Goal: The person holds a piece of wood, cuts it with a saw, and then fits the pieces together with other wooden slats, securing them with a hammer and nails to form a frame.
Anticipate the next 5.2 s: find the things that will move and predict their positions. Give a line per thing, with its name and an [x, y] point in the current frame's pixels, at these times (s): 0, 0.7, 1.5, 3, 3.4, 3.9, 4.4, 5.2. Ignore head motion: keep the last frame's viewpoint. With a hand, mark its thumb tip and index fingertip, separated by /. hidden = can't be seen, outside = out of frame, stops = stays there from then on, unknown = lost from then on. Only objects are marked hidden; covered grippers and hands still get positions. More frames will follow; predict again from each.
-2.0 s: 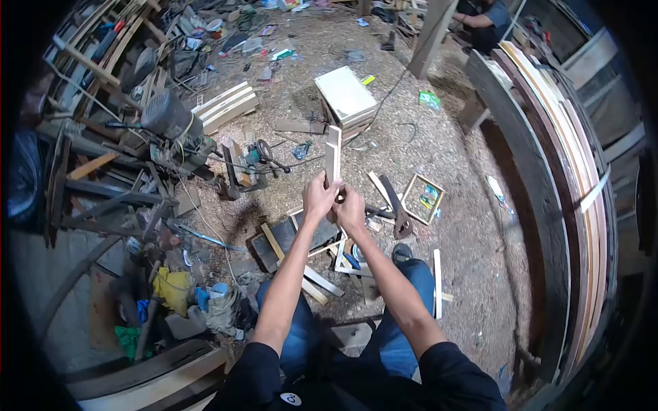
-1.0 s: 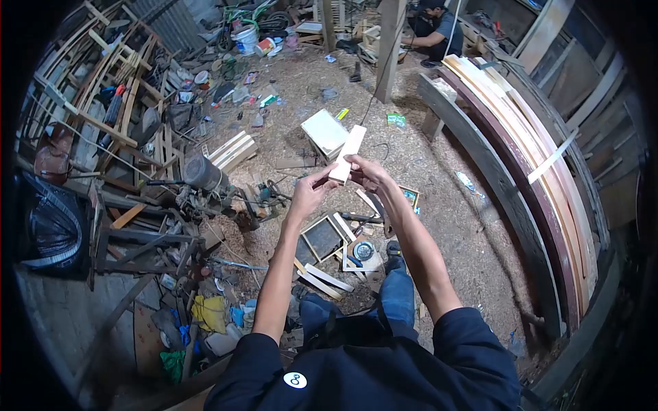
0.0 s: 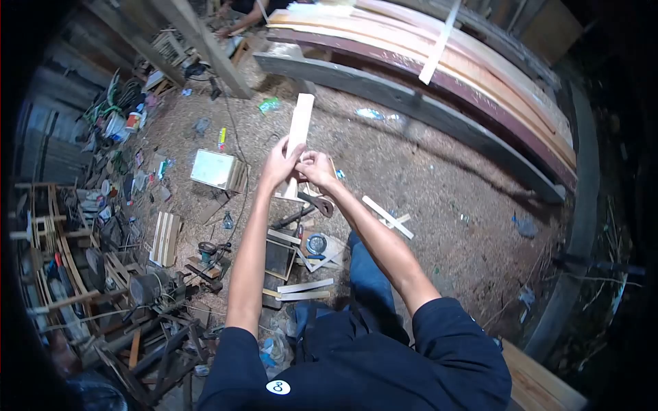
pale wooden slat: [297, 144] [320, 104] [269, 146] [303, 206] [302, 164] [365, 124] [377, 128] [434, 175]
hand saw with brown wooden handle: [311, 200] [311, 200] [311, 200] [303, 181] [309, 141] [381, 112] [408, 116] [479, 182]
left hand: [303, 146]/[294, 139] [327, 107]/[317, 102] [273, 152]/[262, 144] [310, 206]/[301, 209] [311, 161]/[301, 168] [369, 116]/[354, 121] [377, 126]/[382, 132] [421, 172]/[421, 165]
right hand: [294, 164]/[297, 161] [327, 117]/[326, 111] [270, 141]/[272, 141] [310, 182]/[314, 181] [315, 146]/[317, 142] [359, 111]/[363, 115] [399, 118]/[387, 117] [477, 196]/[467, 184]

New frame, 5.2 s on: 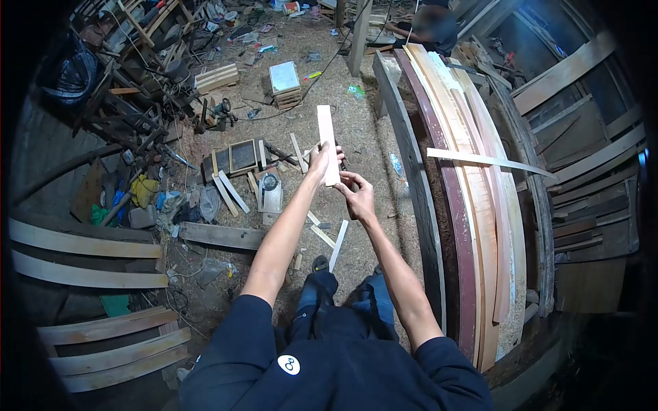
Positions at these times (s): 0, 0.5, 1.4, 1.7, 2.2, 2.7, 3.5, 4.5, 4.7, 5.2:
pale wooden slat: [328, 146] [359, 164] [377, 155] [390, 155] [397, 160] [401, 169] [412, 190] [419, 215] stops
hand saw with brown wooden handle: [345, 179] [383, 187] [405, 182] [414, 198] [423, 185] [417, 219] [460, 214] [437, 229] stops
left hand: [326, 140]/[335, 145] [357, 155]/[367, 163] [376, 153]/[382, 156] [391, 159]/[390, 159] [395, 160]/[398, 162] [402, 173]/[400, 172] [420, 194]/[410, 185] [424, 221]/[422, 212] stops
right hand: [335, 186]/[340, 175] [368, 203]/[373, 191] [389, 199]/[389, 192] [396, 207]/[396, 199] [405, 204]/[406, 200] [405, 209]/[403, 207] [450, 226]/[459, 220] [435, 255]/[441, 253] [440, 250]/[444, 251] [436, 250]/[436, 254]

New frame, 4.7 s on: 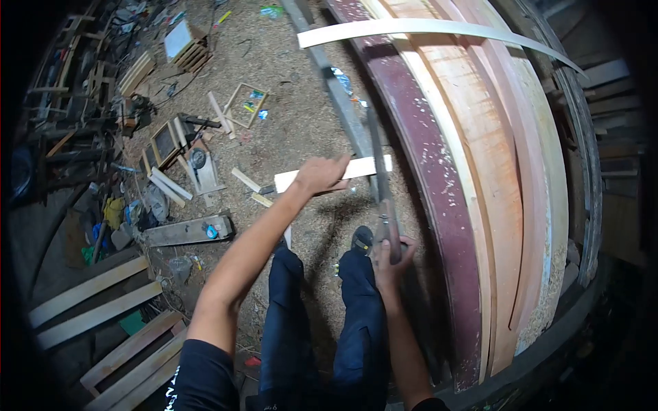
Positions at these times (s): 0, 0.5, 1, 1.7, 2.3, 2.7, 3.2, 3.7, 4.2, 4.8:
hand saw with brown wooden handle: [383, 190] [379, 189] [380, 189] [376, 193] [376, 195] [377, 190] [374, 205] [376, 207] [378, 190] [380, 190]
left hand: [347, 181]/[339, 162] [355, 182]/[342, 157] [342, 167]/[340, 156] [338, 158]/[340, 153] stops
right hand: [386, 241]/[398, 240] [377, 241]/[381, 247] [376, 241]/[381, 249] [367, 246]/[370, 251] [369, 246]/[374, 247] [368, 240]/[373, 241] [367, 261]/[370, 258] [371, 263]/[374, 257] [371, 246]/[375, 247] [374, 241]/[377, 241]

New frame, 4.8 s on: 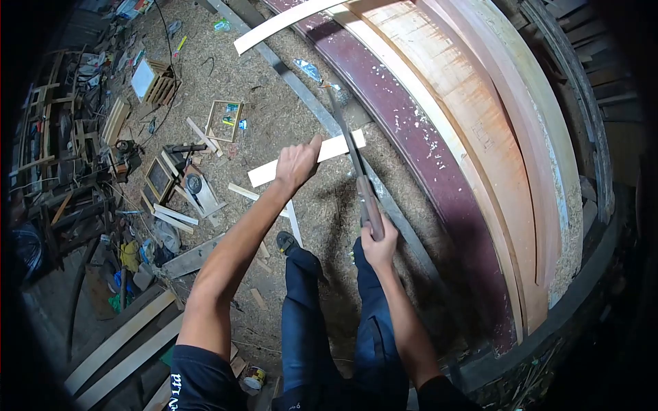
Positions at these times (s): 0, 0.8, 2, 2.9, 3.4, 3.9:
pale wooden slat: [306, 156] [330, 146] [455, 82] [309, 167] [299, 160] [298, 159]
hand saw with brown wooden handle: [359, 171] [390, 186] [478, 151] [361, 179] [354, 179] [358, 175]
left hand: [311, 154]/[311, 146] [355, 157]/[337, 131] [448, 128]/[443, 74] [316, 177]/[313, 153] [315, 166]/[306, 146] [324, 162]/[310, 148]
right hand: [366, 225]/[369, 224] [399, 246]/[403, 250] [459, 220]/[469, 218] [379, 240]/[388, 249] [367, 234]/[376, 239] [369, 229]/[379, 241]

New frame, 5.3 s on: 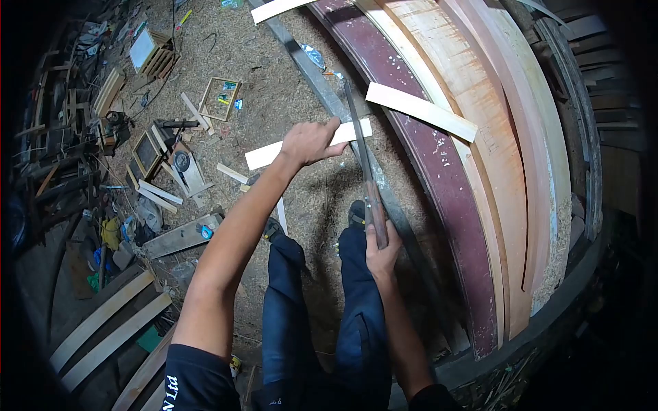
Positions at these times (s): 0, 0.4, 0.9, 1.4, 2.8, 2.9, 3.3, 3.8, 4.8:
pale wooden slat: [308, 143] [307, 139] [310, 136] [310, 138] [307, 128] stops
hand saw with brown wooden handle: [368, 174] [369, 181] [368, 185] [370, 181] [371, 169] [371, 162] [374, 162] [368, 139] [372, 139]
left hand: [346, 144]/[329, 129] [346, 142]/[329, 128] [347, 141]/[327, 126] [347, 141]/[327, 126] [351, 134]/[342, 113] stops
right hand: [371, 226]/[378, 235] [375, 237]/[378, 242] [361, 240]/[373, 249] [371, 237]/[379, 248] [376, 223]/[381, 226] [377, 214]/[383, 224] [381, 212]/[384, 217] [370, 179]/[383, 195] [379, 187]/[391, 203]

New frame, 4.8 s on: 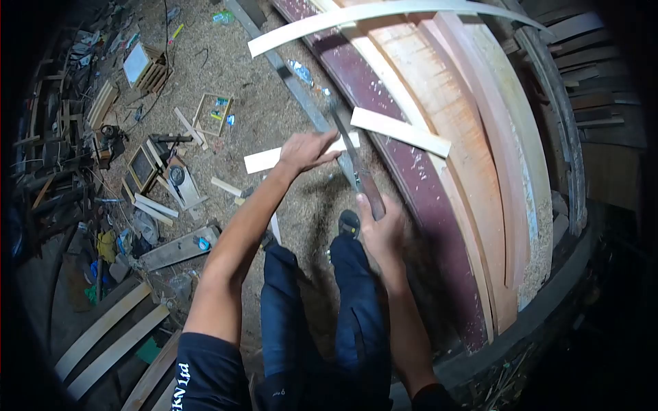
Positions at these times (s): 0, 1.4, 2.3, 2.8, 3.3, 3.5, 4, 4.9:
hand saw with brown wooden handle: [356, 162] [363, 168] [361, 178] [355, 178] [348, 177] [349, 169] [342, 158] [340, 154]
left hand: [341, 155]/[332, 136] [343, 159]/[329, 142] [342, 160]/[329, 145] [339, 156]/[330, 143] [328, 150]/[316, 138] [325, 150]/[319, 134] [327, 151]/[322, 133] [330, 149]/[316, 136]
right hand: [362, 202]/[373, 215] [362, 209]/[377, 222] [360, 231]/[372, 241] [351, 232]/[363, 238] [348, 232]/[362, 241] [349, 220]/[357, 230] [339, 204]/[345, 214] [336, 198]/[342, 208]

